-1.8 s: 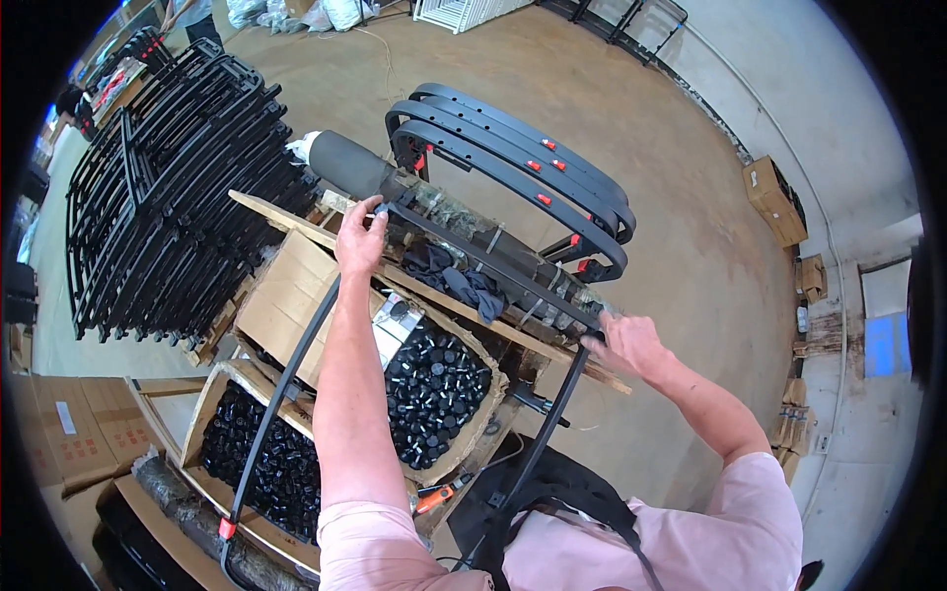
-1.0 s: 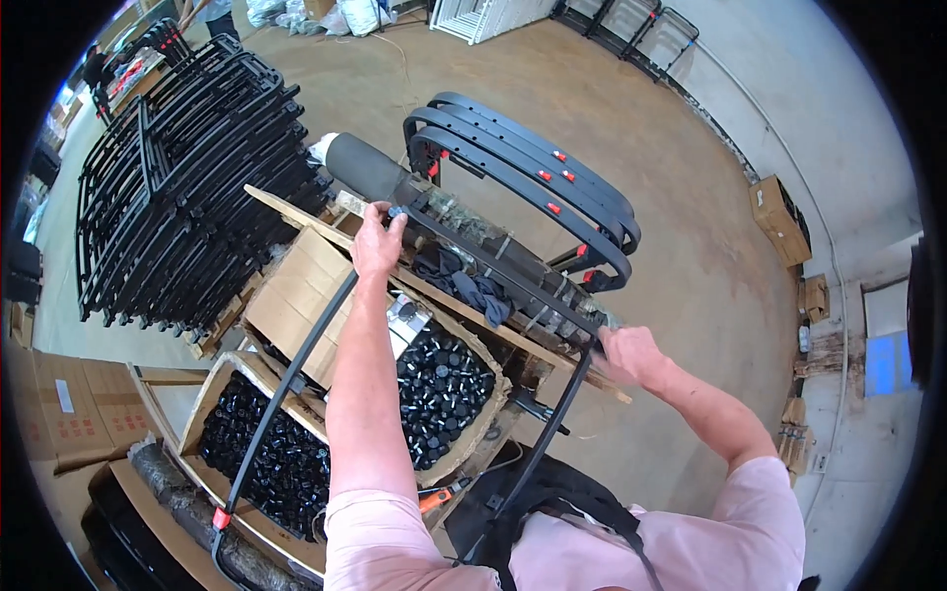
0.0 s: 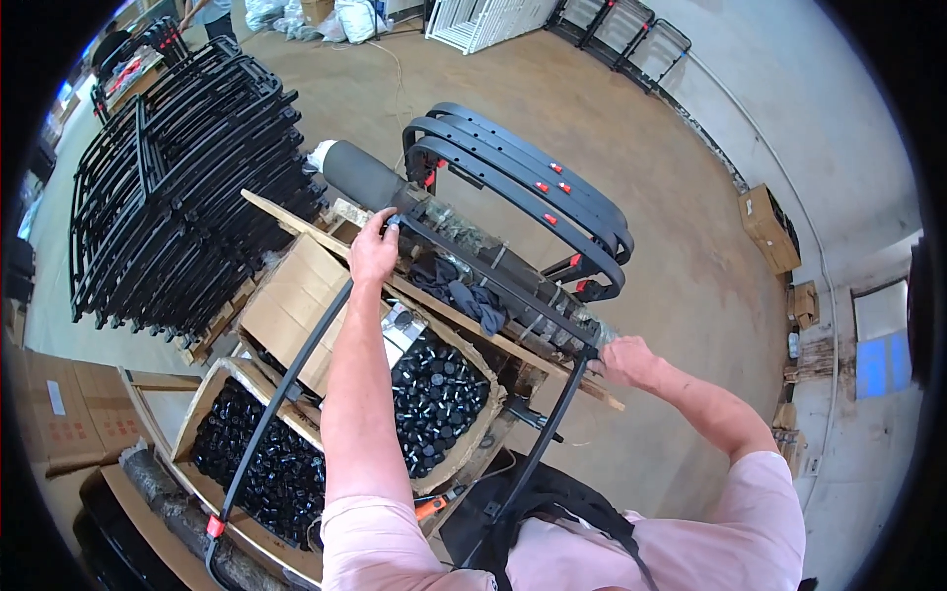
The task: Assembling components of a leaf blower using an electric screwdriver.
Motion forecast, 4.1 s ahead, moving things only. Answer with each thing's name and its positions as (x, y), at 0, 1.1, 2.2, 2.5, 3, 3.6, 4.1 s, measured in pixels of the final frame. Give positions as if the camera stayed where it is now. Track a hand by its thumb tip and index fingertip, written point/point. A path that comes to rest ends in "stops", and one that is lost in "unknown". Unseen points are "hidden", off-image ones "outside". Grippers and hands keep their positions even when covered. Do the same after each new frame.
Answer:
left hand: (394, 227)/(390, 209) (397, 229)/(389, 210) (333, 229)/(304, 222) (339, 228)/(315, 220) (411, 227)/(384, 232) (340, 367)/(329, 363) outside
right hand: (599, 368)/(613, 363) (590, 359)/(608, 351) (580, 353)/(600, 360) (584, 352)/(604, 360) (586, 357)/(605, 355) (585, 342)/(599, 335) (588, 308)/(598, 306)

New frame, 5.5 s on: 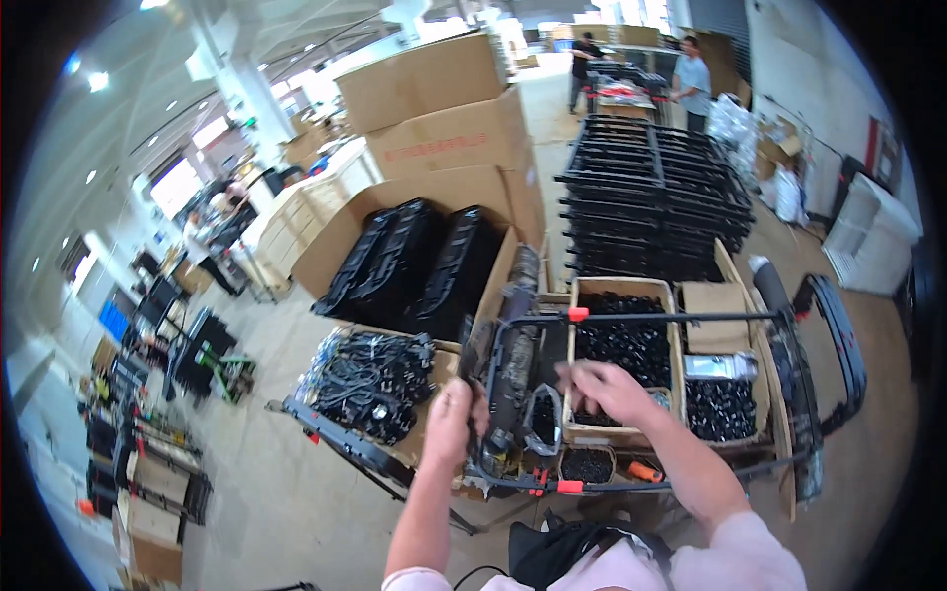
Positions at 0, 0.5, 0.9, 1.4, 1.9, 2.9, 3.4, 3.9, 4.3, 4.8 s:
black power cord with colored wire ends: (471, 387) (602, 410) (625, 420) (680, 429) (666, 493) (563, 531) (528, 519) (520, 517) (516, 515) (512, 513)
left hand: (456, 383)/(476, 397) (592, 429)/(598, 452) (608, 454)/(607, 475) (588, 372)/(589, 331) (631, 446)/(642, 441) (536, 510)/(543, 508) (515, 496)/(521, 496) stops
right hand: (577, 374)/(565, 387) (648, 285)/(640, 301) (697, 270)/(689, 287) (680, 423)/(677, 464) (657, 498)/(662, 509) (564, 539)/(572, 552) (528, 526)/(537, 541) (519, 522)/(526, 539) (512, 523)/(517, 540) (504, 519)/(509, 536)

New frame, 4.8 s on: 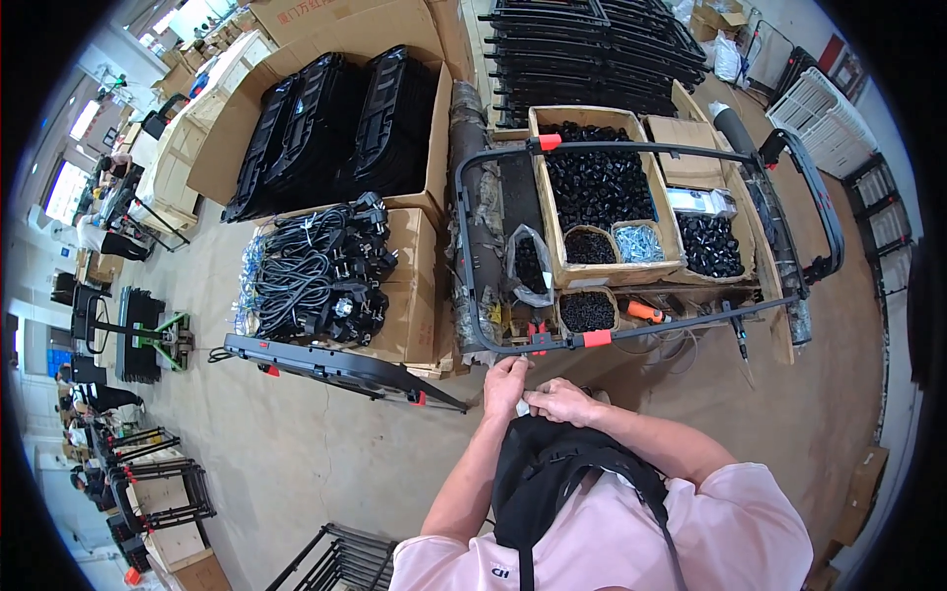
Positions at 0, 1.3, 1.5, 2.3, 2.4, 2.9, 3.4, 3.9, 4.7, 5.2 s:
black power cord with colored wire ends: (527, 384) (517, 378) (525, 370) (511, 340) (507, 335) (508, 330) (510, 326) stops
left hand: (522, 359)/(529, 364) (512, 414)/(522, 420) (516, 406)/(526, 408) (517, 370)/(523, 369) (517, 368)/(524, 367) (521, 363)/(530, 365) (524, 364)/(532, 365) (526, 361)/(534, 363) (524, 361)/(529, 363) (520, 358)/(520, 362)
right hand: (524, 395)/(534, 412) (513, 331)/(527, 338) (528, 293)/(530, 310) (491, 288)/(496, 302) (487, 288)/(492, 301) (497, 289)/(499, 294) (530, 278)/(533, 279) (527, 270)/(530, 271) (574, 361)/(567, 356) (538, 360)/(532, 364)

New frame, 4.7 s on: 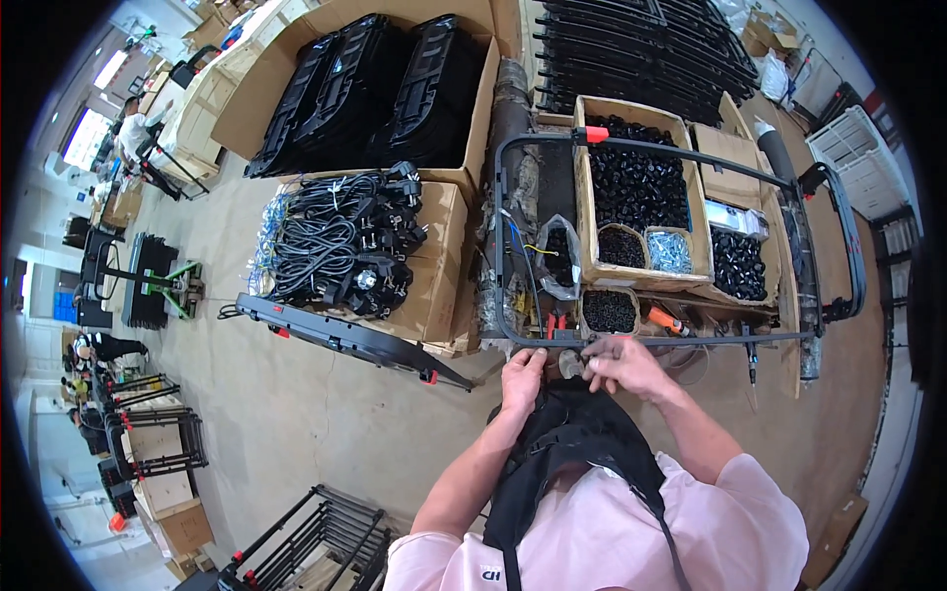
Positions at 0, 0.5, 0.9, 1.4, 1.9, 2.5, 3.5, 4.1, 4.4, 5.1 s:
black power cord with colored wire ends: (537, 313) (536, 313) (538, 314) (554, 312) (544, 351) (539, 359) (550, 348) (538, 344) (539, 335) (513, 332)
red-handled pliers: (556, 322) (556, 322) (556, 322) (556, 322) (556, 322) (556, 322) (556, 322) (554, 353) (577, 390) (561, 381)
left hand: (541, 351)/(546, 355) (538, 349)/(537, 352) (540, 350)/(543, 360) (535, 364)/(536, 364) (533, 371)/(539, 369) (533, 371)/(538, 372) (529, 371)/(535, 373) (536, 373)/(542, 375) (538, 360)/(544, 363) (528, 357)/(534, 363)
right hand: (593, 362)/(586, 355) (554, 353)/(548, 356) (547, 354)/(538, 356) (538, 368)/(530, 357) (546, 360)/(541, 353) (539, 367)/(532, 363) (559, 389)/(568, 366) (551, 360)/(559, 367) (575, 404)/(580, 392) (565, 403)/(564, 365)

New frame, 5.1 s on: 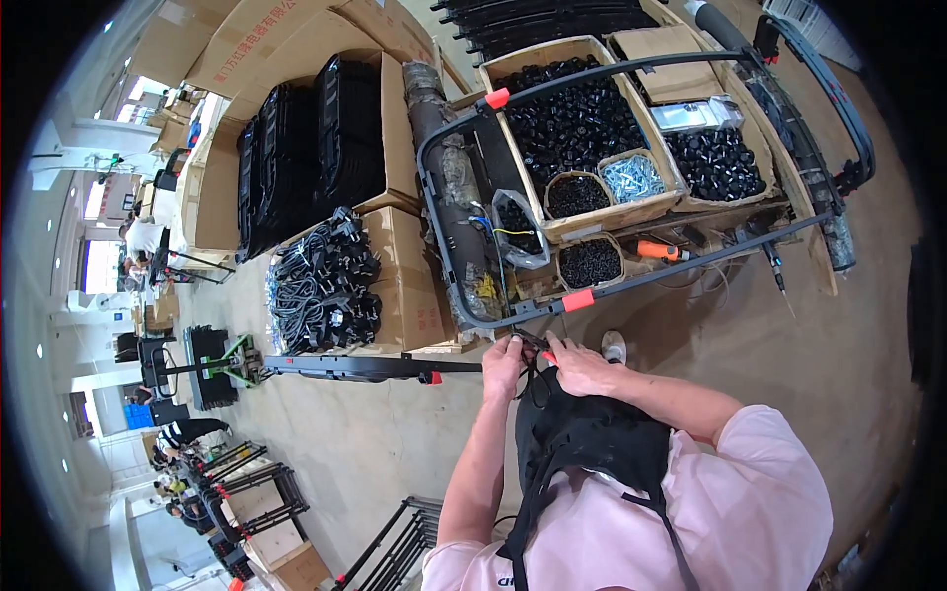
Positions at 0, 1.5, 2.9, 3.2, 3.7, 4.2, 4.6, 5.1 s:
black power cord with colored wire ends: (511, 313) (510, 329) (521, 358) stops
red-handled pliers: (545, 353) (523, 362) (551, 326) (556, 297) stops
black vented plastic cover: (349, 130) (349, 130) (349, 130) (349, 130) (350, 122) (279, 123) (451, 208) (469, 221)
left hand: (516, 336)/(526, 340) (519, 289)/(509, 296) (512, 288)/(502, 298) (516, 284)/(506, 289) (352, 171)/(334, 170) (306, 183)/(303, 190) (465, 306)/(453, 293) (485, 314)/(463, 297)
right hand: (562, 372)/(554, 334) (530, 376)/(529, 338) (558, 335)/(574, 328) (553, 303)/(559, 309) (615, 340)/(613, 338) (585, 259)/(578, 253) (468, 237)/(470, 235) (494, 256)/(494, 250)

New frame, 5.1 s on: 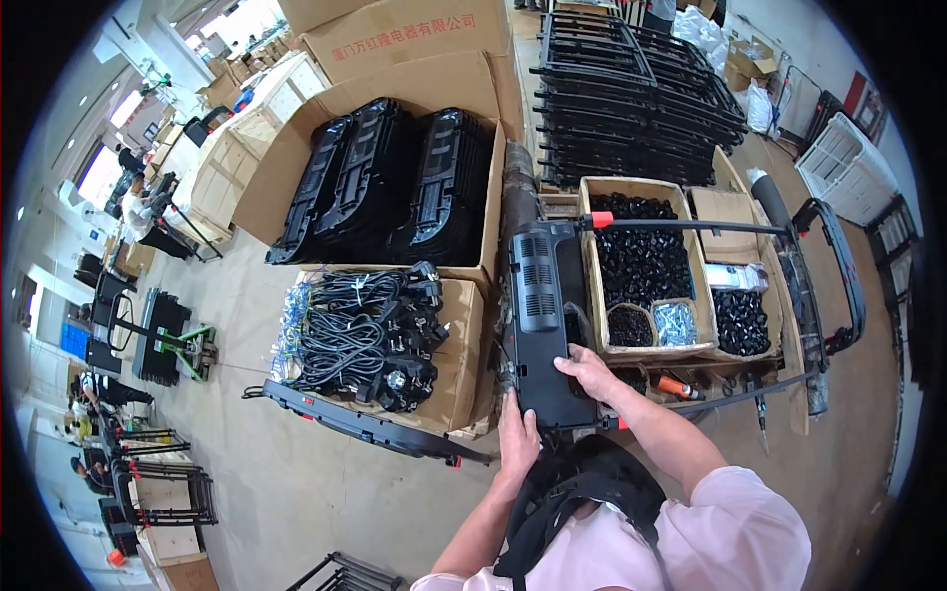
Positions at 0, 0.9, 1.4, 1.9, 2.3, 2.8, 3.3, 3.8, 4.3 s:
orange power screwdriver: (675, 387) (675, 387) (675, 387) (689, 377) (700, 396) (700, 435) (717, 433) (721, 388) (669, 353)
handful of small black screws: hidden hidden hidden hidden (611, 391) (611, 393) (622, 399) (618, 460) (585, 402)
left hand: (531, 413)/(510, 390) (621, 453)/(622, 447) (633, 400)/(631, 380) (626, 403)/(626, 393) (615, 391)/(616, 388) (608, 377)/(613, 378) (622, 387)/(633, 388) (622, 439)/(628, 435) (571, 381)/(582, 377)
right hand: (556, 362)/(551, 355) (674, 439)/(669, 448) (659, 393)/(652, 396) (676, 374)/(675, 380) (695, 393)/(691, 398) (695, 433)/(688, 432) (707, 448)/(702, 419) (686, 402)/(687, 366) (646, 365)/(644, 326)

